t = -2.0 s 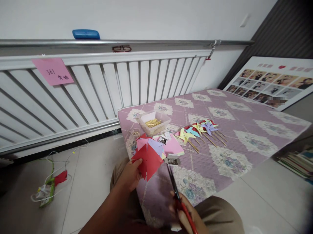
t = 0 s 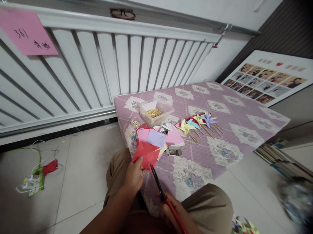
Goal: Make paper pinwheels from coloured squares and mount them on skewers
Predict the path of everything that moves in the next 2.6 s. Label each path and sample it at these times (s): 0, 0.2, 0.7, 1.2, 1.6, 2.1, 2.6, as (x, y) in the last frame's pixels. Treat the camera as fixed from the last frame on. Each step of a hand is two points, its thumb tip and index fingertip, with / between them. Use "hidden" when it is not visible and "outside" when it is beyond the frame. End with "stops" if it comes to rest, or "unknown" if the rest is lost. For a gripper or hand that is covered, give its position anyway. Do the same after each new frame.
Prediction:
red paper square: (146, 155) (146, 155) (149, 157) (149, 157) (149, 157) (147, 154) (158, 173)
red-handled scissors: (166, 201) (165, 200) (165, 198) (165, 197) (165, 196) (165, 196) (188, 183)
left hand: (144, 156)/(144, 159) (144, 156)/(144, 158) (146, 159)/(148, 159) (147, 158)/(147, 159) (146, 159)/(147, 159) (145, 156)/(143, 159) (153, 168)/(152, 172)
right hand: (164, 204)/(156, 196) (162, 203)/(155, 195) (162, 200)/(155, 194) (161, 201)/(156, 196) (160, 201)/(156, 197) (163, 208)/(156, 194) (182, 182)/(177, 171)

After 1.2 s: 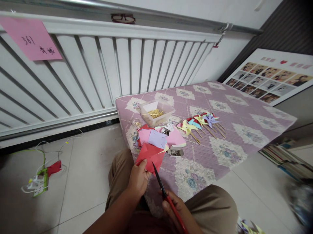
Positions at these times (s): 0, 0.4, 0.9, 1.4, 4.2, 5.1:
red paper square: (150, 157) (150, 158) (148, 154) (159, 173) (155, 156) (155, 157)
red-handled scissors: (166, 198) (166, 197) (167, 196) (190, 183) (176, 197) (174, 196)
left hand: (148, 159)/(149, 159) (147, 159)/(149, 160) (146, 156)/(145, 159) (154, 168)/(153, 172) (154, 157)/(153, 158) (154, 157)/(154, 158)
right hand: (162, 201)/(157, 197) (162, 201)/(157, 197) (164, 208)/(158, 194) (184, 182)/(179, 171) (171, 204)/(164, 193) (167, 202)/(161, 193)

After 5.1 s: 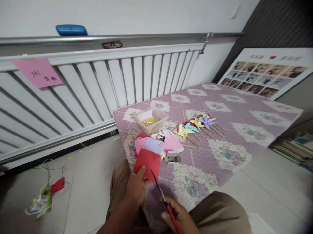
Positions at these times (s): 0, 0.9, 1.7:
red paper square: (147, 164) (154, 170) (158, 167)
red-handled scissors: (167, 205) (199, 177) (197, 170)
left hand: (146, 165)/(146, 166) (153, 171)/(150, 173) (156, 167)/(154, 170)
right hand: (161, 212)/(156, 203) (198, 183)/(196, 172) (183, 183)/(183, 174)

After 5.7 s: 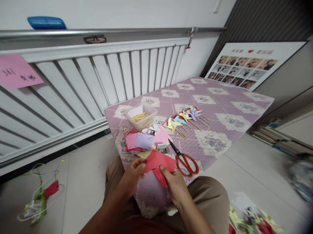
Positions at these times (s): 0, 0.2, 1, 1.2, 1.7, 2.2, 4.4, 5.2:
red paper square: (159, 166) (160, 165) (158, 164) (157, 165) (157, 165) (151, 161) (155, 166) (151, 171)
left hand: (148, 164)/(148, 162) (157, 173)/(156, 172) (158, 166)/(158, 166) (158, 166)/(158, 169) (158, 166)/(157, 169) (150, 160)/(149, 166) (153, 168)/(153, 173) (149, 170)/(152, 168)
right hand: (159, 165)/(159, 163) (160, 163)/(159, 164) (157, 164)/(156, 162) (157, 165)/(156, 163) (157, 165)/(155, 164) (166, 166)/(166, 165) (158, 170)/(160, 178) (169, 177)/(161, 174)

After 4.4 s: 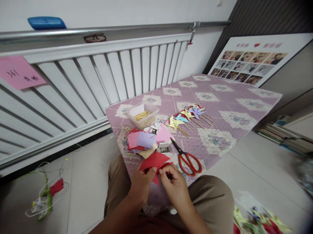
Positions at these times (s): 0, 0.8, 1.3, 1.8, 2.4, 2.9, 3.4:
red paper square: (156, 165) (153, 170) (155, 172) (156, 173) (157, 172) stops
left hand: (155, 167)/(155, 172) (151, 169)/(154, 167) (152, 173)/(150, 173) (152, 172)/(150, 174) (152, 173)/(146, 175) (152, 171)/(150, 173) (153, 172)/(154, 174)
right hand: (160, 169)/(162, 177) (172, 176)/(163, 173) (164, 175)/(164, 180) (163, 178)/(164, 183) (160, 171)/(164, 178) (159, 170)/(162, 164) (157, 170)/(164, 149)

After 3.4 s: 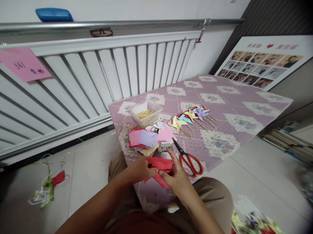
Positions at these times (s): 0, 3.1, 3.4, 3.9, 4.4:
red paper square: (159, 170) (160, 163) (159, 169) (161, 174) (162, 172)
left hand: (154, 171)/(155, 173) (158, 163)/(158, 163) (157, 168)/(159, 165) unknown
right hand: (158, 169)/(167, 148) (183, 163)/(181, 158) (176, 175)/(169, 169) (170, 177)/(170, 183) (166, 171)/(168, 178)

